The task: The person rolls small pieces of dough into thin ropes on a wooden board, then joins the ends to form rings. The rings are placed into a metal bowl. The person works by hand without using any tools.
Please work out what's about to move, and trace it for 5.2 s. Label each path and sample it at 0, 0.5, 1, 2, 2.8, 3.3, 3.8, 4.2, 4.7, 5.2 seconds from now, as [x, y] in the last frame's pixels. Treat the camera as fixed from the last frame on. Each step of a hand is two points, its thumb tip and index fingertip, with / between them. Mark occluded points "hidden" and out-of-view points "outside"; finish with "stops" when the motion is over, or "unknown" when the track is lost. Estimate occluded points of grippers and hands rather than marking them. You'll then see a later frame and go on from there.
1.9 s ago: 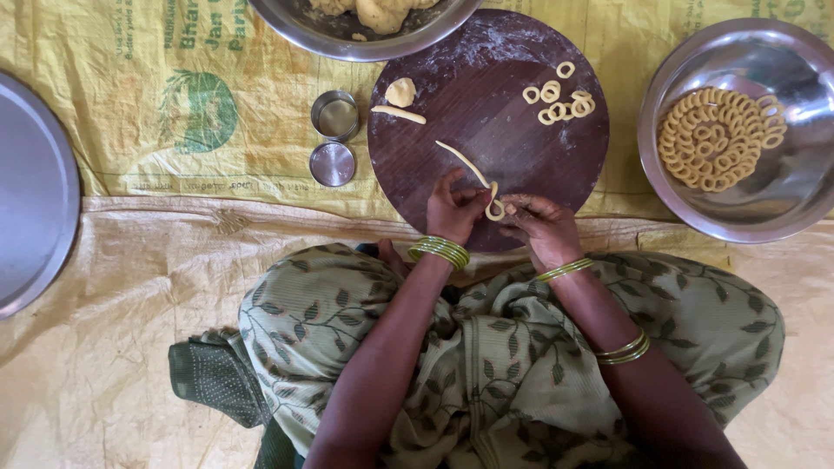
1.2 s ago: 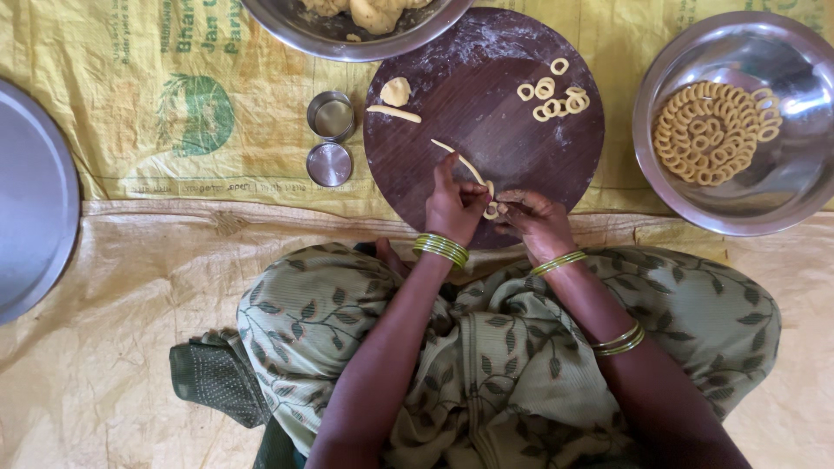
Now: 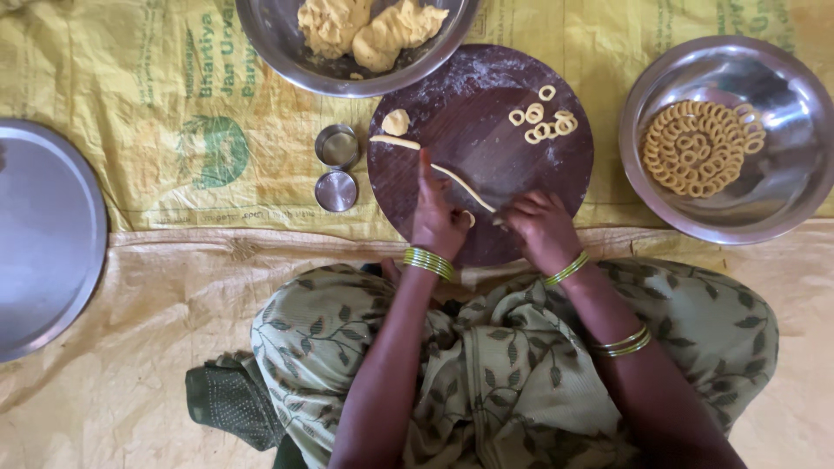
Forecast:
long thin dough rope: [463, 184] [485, 183] [485, 183] [485, 183] [485, 183] [485, 183] [485, 183] [485, 183] [443, 164] [469, 188]
small dough ring: [465, 219] [486, 216] [494, 218] [489, 208] [492, 205] [493, 208] [545, 149] [543, 142] stops
left hand: [460, 218]/[416, 153] [481, 215]/[434, 178] [480, 217]/[450, 178] [483, 207]/[451, 162] [480, 206]/[454, 166] [482, 213]/[457, 170] [456, 193]/[447, 176] [439, 186]/[422, 171] [441, 186]/[426, 171] [461, 183]/[468, 183]
right hand: [519, 220]/[499, 210] [498, 220]/[492, 204] [501, 224]/[497, 209] [518, 205]/[516, 185] [511, 205]/[508, 185] [499, 213]/[494, 198] [560, 170]/[560, 156] [499, 169]/[492, 161] [441, 161]/[444, 158] [504, 193]/[503, 177]

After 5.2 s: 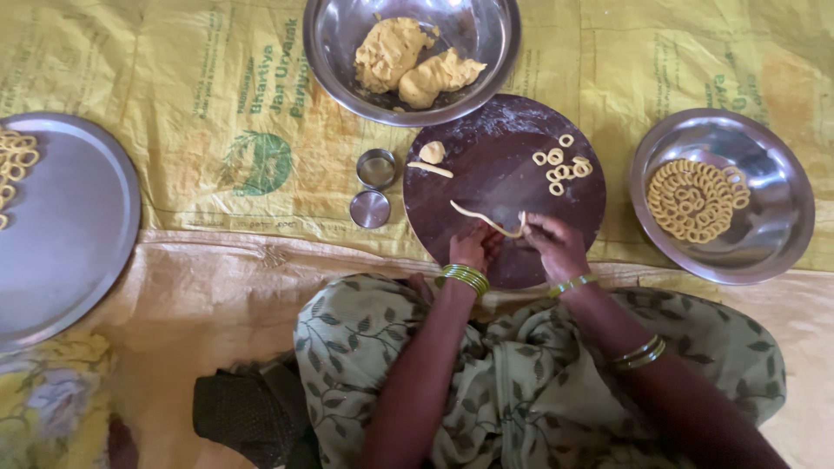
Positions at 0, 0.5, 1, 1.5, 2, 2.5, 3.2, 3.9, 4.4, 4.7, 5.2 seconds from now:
long thin dough rope: [493, 224] [508, 237] [512, 231] [516, 234] [521, 235] [528, 233] [534, 222] [541, 229] [550, 221] stops
small dough ring: hidden hidden hidden hidden hidden [522, 255] [505, 254] [491, 239] [511, 245] [514, 248] [513, 240]
left hand: [481, 222]/[487, 222] [506, 233]/[500, 225] [510, 234]/[502, 219] [507, 240]/[507, 221] [509, 239]/[505, 221] [517, 251]/[512, 223] [488, 256]/[497, 213] [488, 235]/[464, 202] [503, 243]/[481, 222] [509, 244]/[486, 221] [509, 238]/[491, 219]
right hand: [526, 230]/[525, 216] [535, 241]/[530, 236] [526, 251]/[522, 242] [526, 251]/[522, 243] [526, 253]/[522, 244] [527, 254]/[524, 243] [520, 253]/[515, 232] [532, 239]/[526, 222] [524, 243]/[521, 230] [524, 245]/[522, 230] [531, 244]/[526, 226]

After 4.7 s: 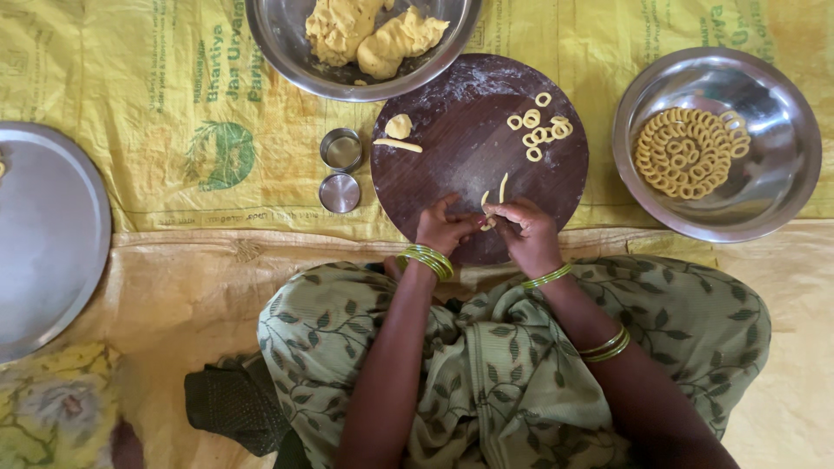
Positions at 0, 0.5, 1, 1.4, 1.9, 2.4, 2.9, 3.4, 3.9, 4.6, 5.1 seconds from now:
long thin dough rope: [485, 201] [485, 201] [485, 201] [485, 201] [485, 201] [485, 201] [485, 201] [485, 201] [491, 215] [502, 219] [507, 223]
small dough ring: [487, 221] [485, 213] [481, 212] [476, 212] [464, 207] [469, 210] [462, 200] [439, 175] [441, 167] stops
left hand: [480, 219]/[458, 194] [477, 213]/[463, 192] [474, 211]/[456, 186] [488, 214]/[460, 185] [469, 210]/[444, 188] [465, 208]/[437, 191] [471, 205]/[429, 171] [437, 178]/[425, 165] [429, 196]/[430, 182] [475, 212]/[478, 213] [480, 219]/[483, 216]
right hand: [492, 221]/[488, 205] [501, 218]/[494, 199] [499, 215]/[494, 199] [502, 213]/[497, 198] [506, 210]/[502, 195] [534, 190]/[533, 177] [516, 190]/[518, 174] [510, 193]/[504, 183] [515, 194]/[506, 182] [525, 200]/[519, 192] [534, 203]/[527, 194]

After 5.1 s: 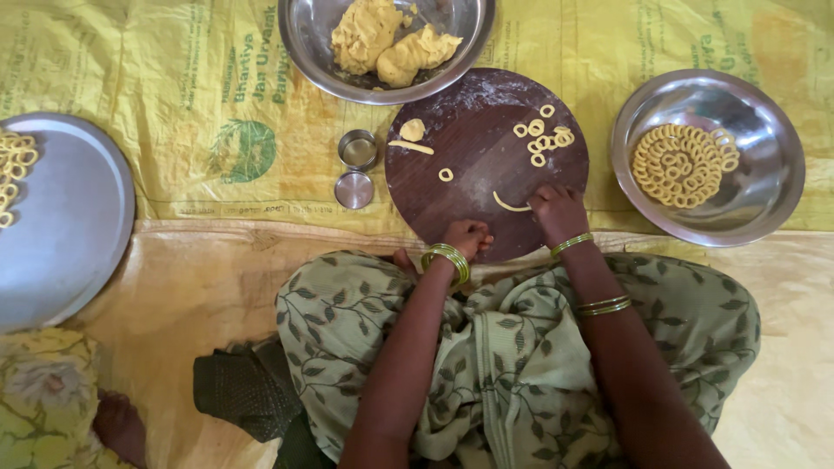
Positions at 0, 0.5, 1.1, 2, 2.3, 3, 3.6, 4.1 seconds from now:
long thin dough rope: [519, 210] [500, 225] [494, 217] [488, 213] [490, 213] [503, 216] stops
left hand: [486, 230]/[489, 229] [501, 228]/[504, 239] [487, 215]/[492, 213] [485, 209]/[486, 198] [490, 224]/[488, 197] [492, 223]/[477, 189] [487, 230]/[485, 186] [486, 228]/[470, 176]
right hand: [537, 213]/[531, 205] [510, 250]/[500, 238] [522, 221]/[517, 212] [513, 227]/[509, 219] [512, 230]/[508, 222] [509, 234]/[504, 226] [511, 231]/[510, 220] [511, 222]/[509, 204]

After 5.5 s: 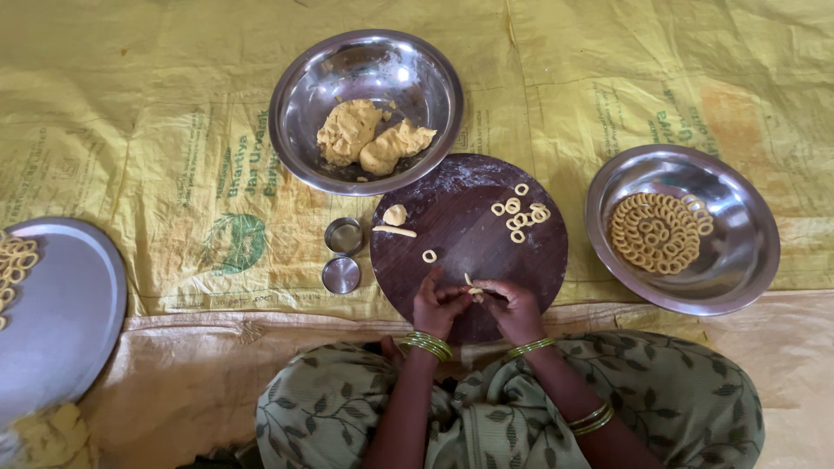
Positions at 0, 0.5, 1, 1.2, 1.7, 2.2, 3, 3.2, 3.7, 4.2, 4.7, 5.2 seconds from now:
small dough ring: [476, 294] [480, 299] [478, 297] [480, 291] [474, 285] [468, 280] [461, 273] [464, 274] [474, 280] stops
left hand: [468, 296]/[440, 268] [474, 299]/[445, 267] [471, 298]/[454, 273] [468, 294]/[464, 272] [464, 290]/[458, 263] [458, 282]/[452, 259] [451, 277]/[444, 255] [457, 282]/[438, 254] [466, 287]/[439, 258] [469, 293]/[457, 264] [464, 288]/[451, 256] [465, 282]/[446, 256]
right hand: [478, 297]/[476, 282] [482, 303]/[475, 285] [491, 298]/[486, 272] [517, 284]/[514, 265] [512, 288]/[509, 275] [507, 290]/[504, 278] [503, 290]/[500, 278] [502, 290]/[500, 278] [497, 281]/[488, 269] [488, 287]/[486, 271] [481, 290]/[477, 278] [480, 288]/[478, 278]

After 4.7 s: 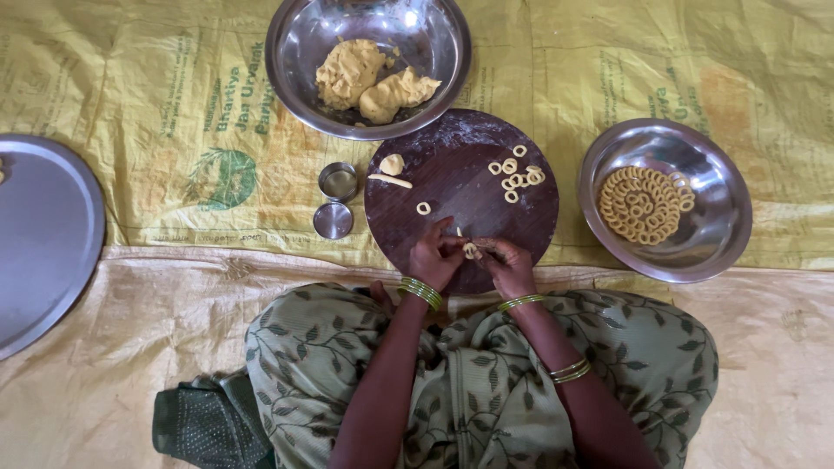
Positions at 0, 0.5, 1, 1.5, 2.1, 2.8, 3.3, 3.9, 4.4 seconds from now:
long thin dough rope: [460, 233] [460, 233] [460, 233] [460, 233] [463, 242] [465, 252] [473, 252] [470, 238] [479, 239]
small dough ring: [470, 250] [471, 248] [470, 250] [489, 220] [459, 233] [494, 228] stops
left hand: [461, 251]/[451, 218] [462, 244]/[445, 217] [456, 241]/[440, 210] [435, 234]/[423, 220] [462, 271]/[470, 267] [456, 238]/[458, 240] [453, 240]/[460, 237] [462, 240]/[460, 233] [464, 241]/[463, 234]
right hand: [477, 254]/[473, 242] [476, 252]/[474, 242] [475, 252]/[473, 242] [496, 233]/[493, 221] [459, 234]/[461, 227] [478, 253]/[474, 245] [482, 243]/[482, 233] [479, 247]/[474, 239] [480, 250]/[475, 243]

